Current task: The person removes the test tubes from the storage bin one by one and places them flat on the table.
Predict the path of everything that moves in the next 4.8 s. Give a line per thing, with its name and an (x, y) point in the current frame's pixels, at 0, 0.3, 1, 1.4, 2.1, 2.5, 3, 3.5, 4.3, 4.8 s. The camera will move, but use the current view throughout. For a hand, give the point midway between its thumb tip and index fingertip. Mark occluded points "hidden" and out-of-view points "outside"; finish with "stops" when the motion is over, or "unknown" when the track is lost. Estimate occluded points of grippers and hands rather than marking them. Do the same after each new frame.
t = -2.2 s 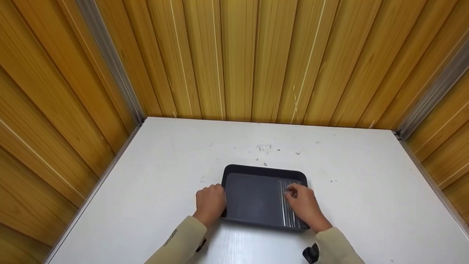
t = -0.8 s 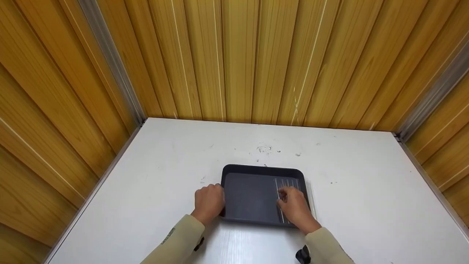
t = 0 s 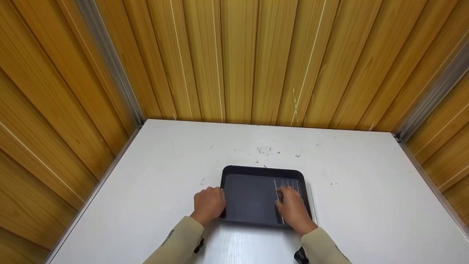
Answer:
clear glass test tube: (279, 202) (278, 202) (276, 201) (275, 200) (276, 200) (277, 200) (280, 199) (283, 198) (288, 198) (291, 197)
right hand: (280, 199) (279, 199) (277, 199) (277, 198) (278, 196) (278, 195) (282, 195) (285, 194) (289, 192) (292, 191)

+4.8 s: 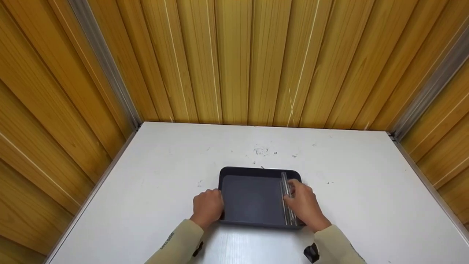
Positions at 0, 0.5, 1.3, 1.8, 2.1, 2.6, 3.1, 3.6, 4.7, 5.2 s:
clear glass test tube: (288, 197) (293, 197) (298, 195) (302, 195) (305, 195) (309, 197) (313, 200) (316, 202) stops
right hand: (290, 191) (296, 190) (301, 190) (304, 190) (308, 190) (311, 191) (318, 192) (321, 196) (320, 198) (317, 193)

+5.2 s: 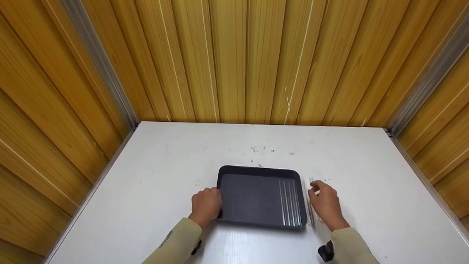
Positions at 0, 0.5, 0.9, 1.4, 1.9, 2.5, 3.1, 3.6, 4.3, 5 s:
clear glass test tube: (283, 202) (283, 202) (283, 202) (283, 202) (283, 202) (278, 200) (276, 200) (275, 200) (276, 195) (282, 195)
right hand: (314, 190) (307, 187) (299, 185) (288, 189) (282, 194) (278, 198) (274, 201) (274, 200) (275, 194) (281, 191)

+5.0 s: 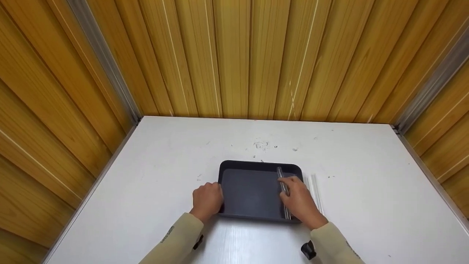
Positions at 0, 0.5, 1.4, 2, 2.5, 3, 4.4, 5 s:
clear glass test tube: (284, 192) (289, 190) (302, 187) (310, 189) (313, 192) (316, 196) hidden hidden
right hand: (284, 187) (289, 184) (301, 182) (310, 183) (314, 185) (316, 188) (311, 183) (302, 179)

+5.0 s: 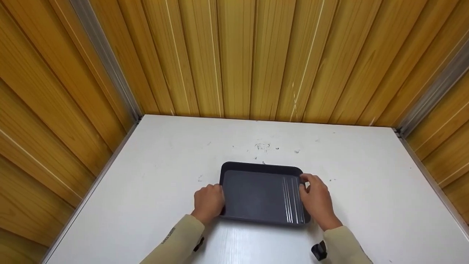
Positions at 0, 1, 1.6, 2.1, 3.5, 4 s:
clear glass test tube: (287, 199) (286, 200) (284, 200) (283, 200) (290, 191) (299, 190)
right hand: (304, 183) (287, 194) (282, 196) (281, 196) (293, 185) (302, 184)

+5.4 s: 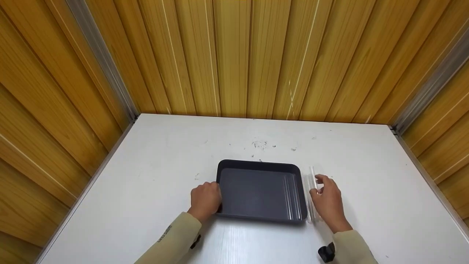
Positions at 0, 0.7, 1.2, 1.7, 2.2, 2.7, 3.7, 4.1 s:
right hand: (318, 184) (324, 189) (324, 190) (322, 186) (317, 183) (312, 182) (302, 183) (298, 183)

